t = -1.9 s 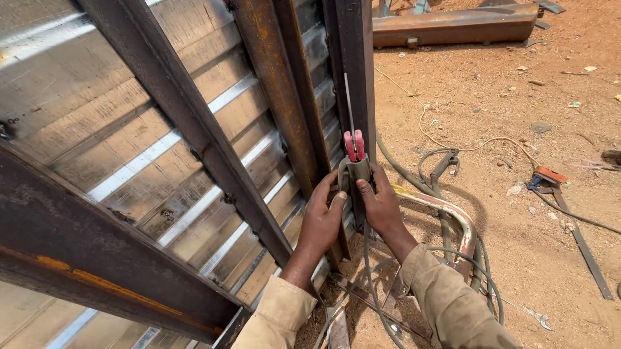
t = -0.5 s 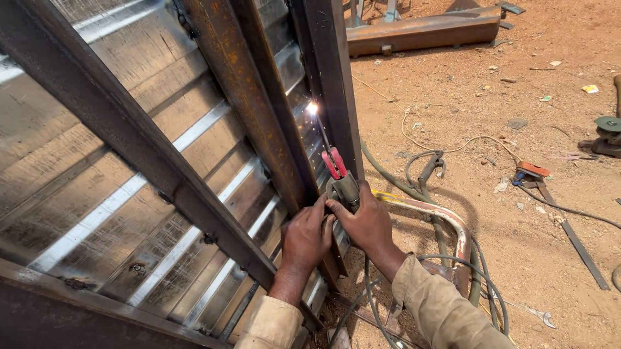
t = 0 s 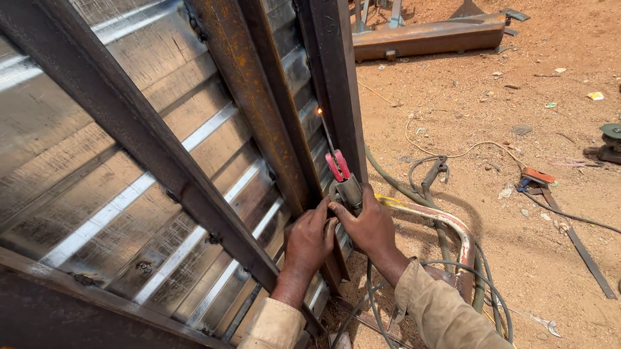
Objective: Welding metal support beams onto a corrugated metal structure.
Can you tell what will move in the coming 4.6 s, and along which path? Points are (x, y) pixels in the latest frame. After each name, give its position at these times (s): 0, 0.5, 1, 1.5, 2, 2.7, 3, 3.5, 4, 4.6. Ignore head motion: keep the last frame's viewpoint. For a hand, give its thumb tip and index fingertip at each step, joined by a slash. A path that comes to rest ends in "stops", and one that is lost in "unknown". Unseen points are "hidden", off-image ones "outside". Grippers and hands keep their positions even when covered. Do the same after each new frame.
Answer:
welding electrode holder with red jaws and rod: (345, 183) (345, 181) (346, 181) (346, 179) (367, 209) (348, 205) (350, 201) (352, 195) (343, 203) (339, 201)
left hand: (336, 222)/(327, 195) (335, 223)/(326, 195) (336, 220)/(327, 191) (336, 223)/(326, 192) (336, 230)/(336, 213) (353, 249)/(329, 214) (359, 249)/(332, 212) (343, 238)/(323, 218) (342, 237)/(321, 215) (353, 244)/(325, 217)
right hand: (331, 205)/(356, 193) (331, 204)/(355, 192) (332, 203)/(357, 189) (331, 202)/(356, 195) (346, 224)/(363, 207) (337, 222)/(355, 203) (338, 219)/(358, 205) (336, 217)/(347, 205) (342, 215)/(347, 206) (340, 213)/(347, 200)

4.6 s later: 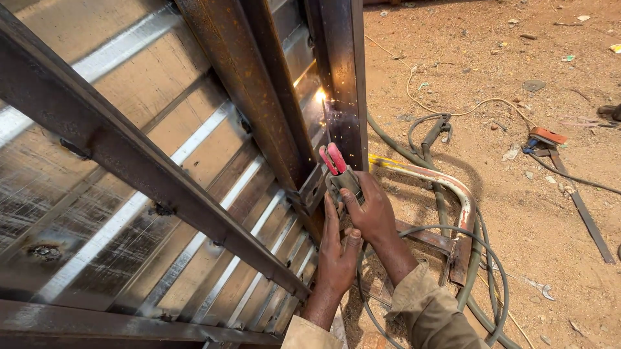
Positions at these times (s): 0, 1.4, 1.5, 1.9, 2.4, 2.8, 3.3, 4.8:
welding electrode holder with red jaws and rod: (342, 176) (339, 175) (339, 175) (339, 174) (340, 173) (340, 172) (339, 174) (350, 196)
left hand: (359, 226)/(325, 194) (356, 227)/(326, 196) (355, 227)/(325, 195) (355, 226)/(326, 196) (354, 227)/(325, 195) (355, 226)/(326, 194) (353, 226)/(325, 195) (361, 232)/(339, 207)
right hand: (342, 190)/(350, 174) (340, 188)/(347, 175) (340, 188)/(347, 174) (340, 187)/(349, 175) (340, 187)/(349, 174) (340, 186)/(350, 175) (340, 188)/(349, 175) (351, 208)/(359, 194)

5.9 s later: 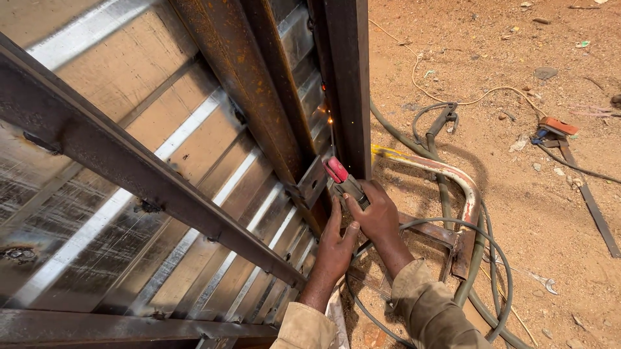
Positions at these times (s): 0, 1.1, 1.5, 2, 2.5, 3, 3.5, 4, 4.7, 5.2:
welding electrode holder with red jaws and rod: (345, 183) (344, 181) (343, 181) (344, 180) (343, 180) (343, 180) (344, 180) (343, 178) (343, 178) (354, 198)
right hand: (347, 197)/(357, 183) (346, 196)/(357, 182) (346, 197)/(357, 184) (346, 195)/(357, 183) (344, 194)/(355, 182) (344, 196)/(356, 182) (343, 196)/(354, 182) (343, 195)/(355, 182) (342, 194)/(352, 181) (358, 212)/(367, 199)

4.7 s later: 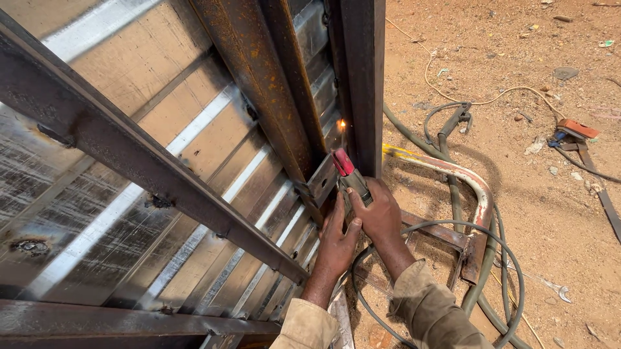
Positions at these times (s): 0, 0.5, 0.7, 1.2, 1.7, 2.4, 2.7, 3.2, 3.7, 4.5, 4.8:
welding electrode holder with red jaws and rod: (351, 175) (361, 195) (360, 197) (356, 192) stops
left hand: (359, 220)/(338, 193) (370, 229)/(349, 204) (373, 231)/(351, 207) (371, 227)/(349, 202) stops
right hand: (350, 192)/(361, 179) (364, 210)/(375, 197) (364, 213)/(373, 198) (358, 209)/(368, 194) stops

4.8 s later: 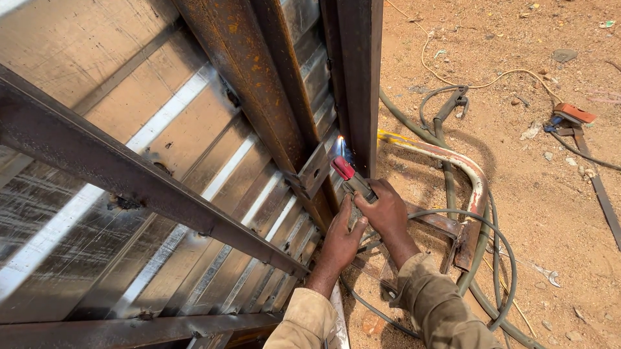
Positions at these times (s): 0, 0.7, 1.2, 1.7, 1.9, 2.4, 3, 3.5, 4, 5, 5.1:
welding electrode holder with red jaws and rod: (353, 179) (352, 180) (352, 179) (353, 179) (356, 182) (359, 198) (358, 191) stops
left hand: (365, 219)/(345, 195) (364, 219)/(344, 195) (364, 218)/(344, 195) (364, 217)/(345, 195) (365, 218)/(345, 194) (383, 241)/(362, 212) stops
right hand: (356, 197)/(367, 183) (354, 197)/(365, 182) (354, 196)/(365, 183) (354, 196)/(368, 183) (358, 200)/(369, 183) (365, 217)/(373, 197) (364, 211)/(372, 192) (364, 207)/(372, 190) stops

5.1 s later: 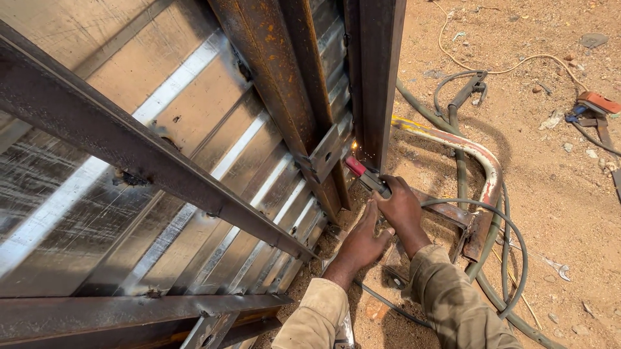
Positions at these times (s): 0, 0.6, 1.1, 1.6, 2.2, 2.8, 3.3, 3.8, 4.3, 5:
welding electrode holder with red jaws and rod: (367, 175) (368, 175) (367, 173) (370, 176) (368, 172) (368, 171) (368, 171) (369, 170) (370, 171) (381, 183)
left hand: (391, 232)/(371, 199) (395, 235)/(374, 202) (397, 238)/(377, 204) (399, 239)/(380, 206) (397, 237)/(380, 203) (400, 238)/(383, 204) (400, 239)/(384, 205) (397, 239)/(382, 207) (396, 241)/(381, 208) (392, 257)/(382, 229)
right hand: (374, 194)/(383, 176) (374, 192)/(384, 175) (374, 191)/(384, 174) (377, 192)/(386, 176) (376, 189)/(384, 172) (376, 189)/(384, 172) (376, 190)/(384, 173) (377, 187)/(385, 171) (377, 187)/(386, 172) (389, 202)/(398, 186)

